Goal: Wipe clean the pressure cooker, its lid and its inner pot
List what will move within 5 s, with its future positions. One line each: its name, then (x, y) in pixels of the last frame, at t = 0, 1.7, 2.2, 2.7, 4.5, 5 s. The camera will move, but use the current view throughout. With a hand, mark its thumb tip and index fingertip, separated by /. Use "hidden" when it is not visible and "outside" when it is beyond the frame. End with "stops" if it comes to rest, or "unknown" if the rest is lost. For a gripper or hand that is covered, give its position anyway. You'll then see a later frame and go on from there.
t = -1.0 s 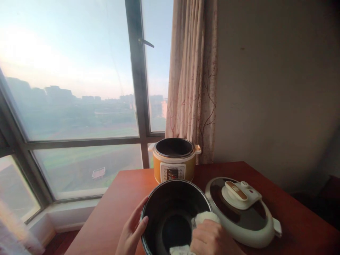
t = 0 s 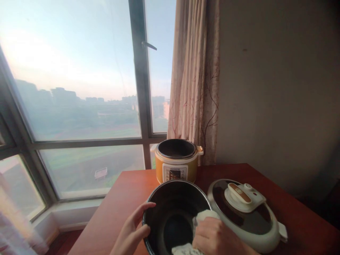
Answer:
left hand: (149, 229)/(156, 206) (150, 208)/(156, 198) unknown
right hand: (190, 248)/(200, 252) (193, 241)/(202, 254) unknown

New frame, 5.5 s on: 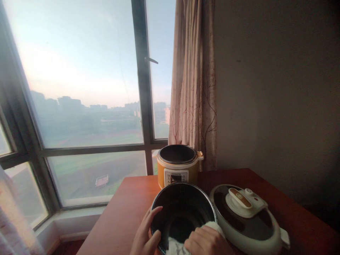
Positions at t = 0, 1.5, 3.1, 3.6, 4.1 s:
off-white cleaning cloth: (195, 237) (202, 238) (205, 231) (177, 214) (203, 235)
left hand: (157, 232)/(161, 211) (157, 240)/(160, 212) outside/(200, 209) (182, 205)/(186, 199) (203, 248)/(208, 249)
right hand: (190, 241)/(192, 252) outside unknown

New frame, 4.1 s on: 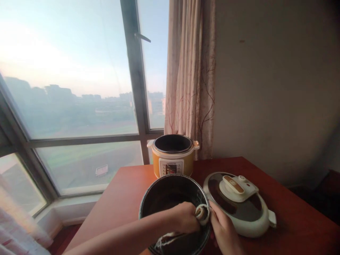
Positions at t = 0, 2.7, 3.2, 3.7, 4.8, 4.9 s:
off-white cleaning cloth: (195, 219) (199, 220) (201, 221) (203, 221) (192, 214) (193, 216)
right hand: (207, 207)/(202, 202) (203, 186)/(198, 188) (208, 187)/(202, 188) (213, 211)/(209, 199) (210, 193)/(206, 189) (210, 193)/(206, 189)

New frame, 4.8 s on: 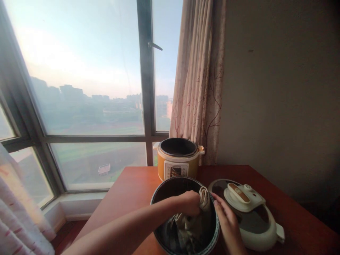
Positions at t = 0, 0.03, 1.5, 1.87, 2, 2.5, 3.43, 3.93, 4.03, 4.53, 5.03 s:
off-white cleaning cloth: (195, 220) (196, 221) (188, 212) (201, 227) (197, 239) (193, 228) (197, 236) (194, 224) (194, 222) (191, 219) (197, 237)
left hand: (197, 215)/(198, 212) (197, 218)/(198, 215) (188, 197)/(189, 200) (189, 236)/(192, 233) (184, 245)/(184, 242) (181, 232)/(186, 234) (180, 243)/(181, 242) unknown
right hand: (215, 199)/(210, 195) (215, 199)/(210, 195) (207, 189)/(202, 186) (206, 188)/(202, 182) (203, 187)/(199, 180) (214, 198)/(208, 195) (214, 205)/(210, 196) (211, 200)/(206, 193) stops

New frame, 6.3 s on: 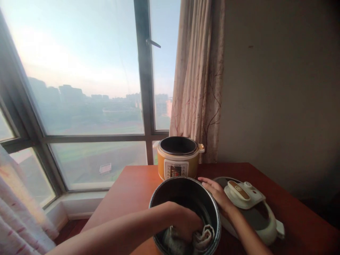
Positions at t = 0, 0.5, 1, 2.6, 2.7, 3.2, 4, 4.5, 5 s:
black inner pot: (185, 215) (188, 218) (183, 214) (183, 215) (182, 215) (182, 216) (184, 211) (178, 216) (177, 216)
off-white cleaning cloth: (200, 238) (207, 231) hidden hidden (197, 238) (198, 237) (205, 224) (195, 237) (182, 212)
left hand: (188, 245)/(192, 239) (202, 243)/(203, 240) unknown
right hand: (203, 183)/(198, 179) (225, 224)/(223, 213) (215, 210)/(212, 203) (205, 184)/(201, 179) (203, 183)/(200, 178) (213, 193)/(209, 190) (217, 207)/(215, 197) (205, 189)/(201, 186) (203, 187)/(198, 186)

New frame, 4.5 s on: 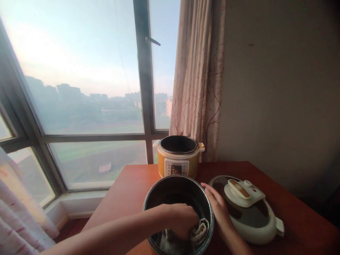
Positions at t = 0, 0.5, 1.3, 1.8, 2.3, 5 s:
black inner pot: (178, 215) (178, 214) (185, 210) (189, 210) (189, 211) (187, 209)
off-white cleaning cloth: (195, 234) (182, 210) (205, 214) (199, 232) (193, 205) (197, 205)
left hand: (186, 242)/(190, 236) (186, 193)/(186, 196) (195, 230)/(200, 226) (186, 234)/(190, 235) (193, 194)/(196, 195) (199, 201)/(200, 196)
right hand: (205, 187)/(201, 185) (203, 186)/(197, 185) (217, 200)/(217, 191) (215, 188)/(212, 183) (219, 191)/(215, 188) (216, 204)/(216, 194)

